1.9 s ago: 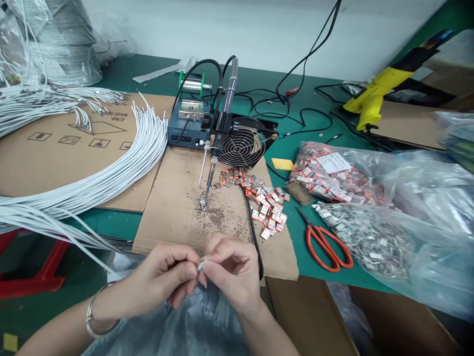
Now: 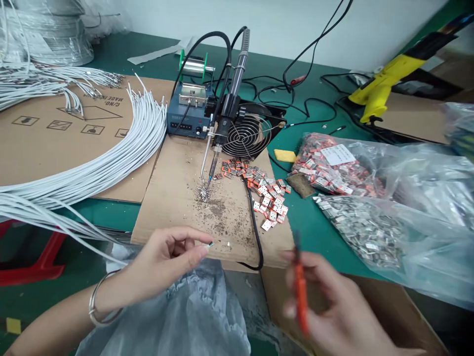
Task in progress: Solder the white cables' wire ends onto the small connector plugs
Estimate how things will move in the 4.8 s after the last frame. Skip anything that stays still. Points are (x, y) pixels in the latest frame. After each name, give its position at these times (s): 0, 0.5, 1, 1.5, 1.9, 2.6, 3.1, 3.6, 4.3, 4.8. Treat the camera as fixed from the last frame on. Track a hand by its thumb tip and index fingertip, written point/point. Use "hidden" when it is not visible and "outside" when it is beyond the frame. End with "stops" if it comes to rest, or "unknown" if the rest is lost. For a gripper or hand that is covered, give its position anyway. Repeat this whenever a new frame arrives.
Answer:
white cable: (206, 246) (206, 253) (209, 253) (211, 252) (213, 255) (205, 243) (204, 249) (203, 246) (199, 243) (196, 234)
orange-handled scissors: (301, 287) (250, 295) (254, 289) (255, 296) (258, 299) (315, 224) stops
left hand: (210, 249)/(216, 245) (208, 255)/(215, 252) (210, 256)/(215, 254) (212, 257)/(219, 254) (214, 258)/(220, 256) (207, 247)/(203, 250) (208, 253)/(197, 260) (206, 247)/(193, 254) (203, 246)/(189, 252) (197, 236)/(186, 245)
right hand: (283, 290)/(284, 260) (248, 301)/(234, 275) (255, 291)/(241, 281) (258, 303)/(241, 280) (257, 302)/(240, 281) (320, 223)/(319, 216) (204, 246)/(209, 250) (234, 227)/(239, 244) (198, 242)/(206, 253) (212, 232)/(214, 232)

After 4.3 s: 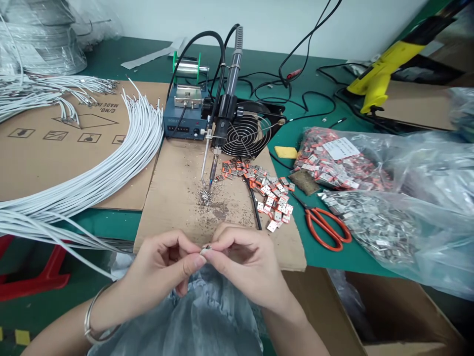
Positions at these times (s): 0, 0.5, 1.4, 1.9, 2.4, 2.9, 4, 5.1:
white cable: (203, 252) (200, 243) (150, 249) (152, 234) (160, 222) stops
small orange and silver connector plug: hidden hidden hidden (263, 212) (217, 194) (214, 190) stops
left hand: (208, 255)/(194, 262) (201, 245)/(190, 255) (194, 217)/(188, 217) (203, 202)/(200, 206) (207, 196)/(205, 200) stops
right hand: (202, 251)/(211, 264) (216, 240)/(218, 240) (271, 223)/(269, 226) (273, 217)/(264, 215) (215, 195)/(215, 194) (214, 189)/(213, 190) stops

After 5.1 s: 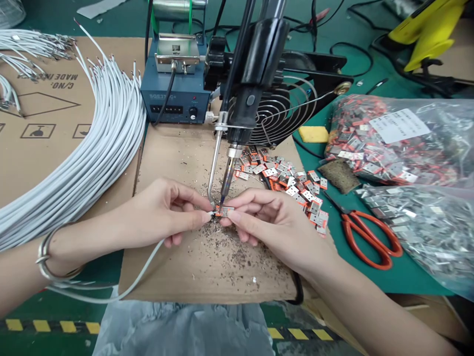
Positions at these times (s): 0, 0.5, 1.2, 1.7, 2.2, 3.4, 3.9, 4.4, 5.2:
right hand: (223, 213)/(225, 210) (224, 214)/(224, 210) (223, 215)/(223, 211) (224, 218)/(223, 212) (221, 221)/(222, 213) stops

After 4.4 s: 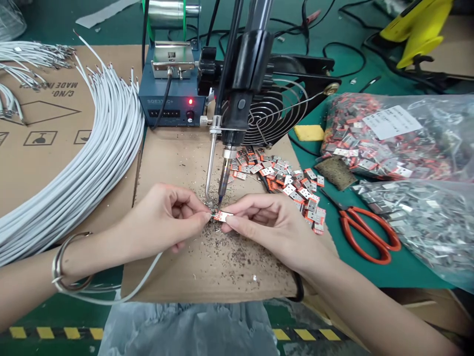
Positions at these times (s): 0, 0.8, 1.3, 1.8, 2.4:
white cable: (147, 274) (149, 273) (149, 284) (234, 291) (249, 330)
small orange and silver connector plug: (224, 217) (223, 216) (222, 224) (254, 281) (275, 331)
left hand: (209, 222)/(209, 224) (213, 218)/(209, 227) (214, 225)/(210, 234) (244, 304)/(235, 296) (248, 327)/(244, 327)
right hand: (223, 224)/(224, 216) (222, 221)/(219, 217) (220, 237)/(221, 226) (251, 286)/(249, 280) (271, 344)/(267, 318)

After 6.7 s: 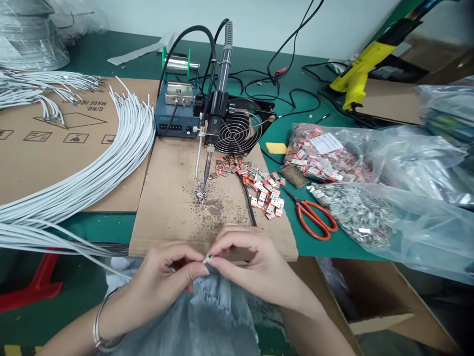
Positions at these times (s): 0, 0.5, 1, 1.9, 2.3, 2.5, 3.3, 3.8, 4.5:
orange-handled scissors: (311, 216) (311, 216) (311, 216) (311, 216) (311, 216) (311, 216) (313, 223) (271, 286) (254, 285)
white cable: (207, 260) (204, 257) (206, 268) (207, 258) (207, 259) (206, 254) (198, 255) (204, 254) (206, 255)
left hand: (207, 264)/(207, 276) (214, 261)/(202, 272) (209, 266)/(203, 289) (212, 266)/(202, 277) (211, 263)/(202, 275) (215, 259)/(201, 271) (203, 259)/(202, 254) (208, 258)/(215, 247) (209, 261)/(213, 251)
right hand: (209, 257)/(208, 263) (207, 259)/(205, 263) (204, 271)/(216, 282) (207, 257)/(215, 269) (207, 259)/(216, 268) (204, 251)/(215, 263) (321, 231)/(326, 232) (276, 308)/(249, 254) (256, 293)/(238, 270)

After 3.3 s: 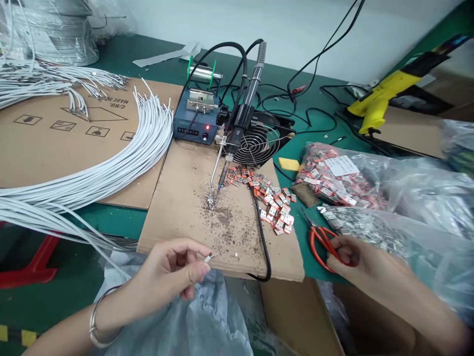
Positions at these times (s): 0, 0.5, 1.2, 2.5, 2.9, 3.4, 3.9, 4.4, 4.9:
orange-handled scissors: (323, 244) (276, 302) (260, 298) (324, 239) stops
white cable: (207, 259) (213, 259) (215, 261) (223, 265) (222, 266) (208, 260) (160, 240) (168, 227) (170, 224)
small orange and silver connector plug: hidden hidden hidden hidden hidden hidden hidden (227, 203) (222, 194)
left hand: (214, 264)/(211, 259) (218, 264)/(223, 254) (218, 267)/(222, 258) (231, 271)/(217, 277) (228, 271)/(217, 281) (214, 258)/(205, 267) (190, 221)/(187, 219) (214, 198)/(210, 201) (213, 200)/(214, 201)
right hand: (330, 254)/(336, 256) (278, 326)/(256, 266) (261, 307)/(245, 280) (224, 263)/(231, 277) (225, 264)/(229, 271) (248, 244)/(244, 235) (269, 216)/(269, 219) (225, 203)/(226, 201) (220, 194)/(220, 194)

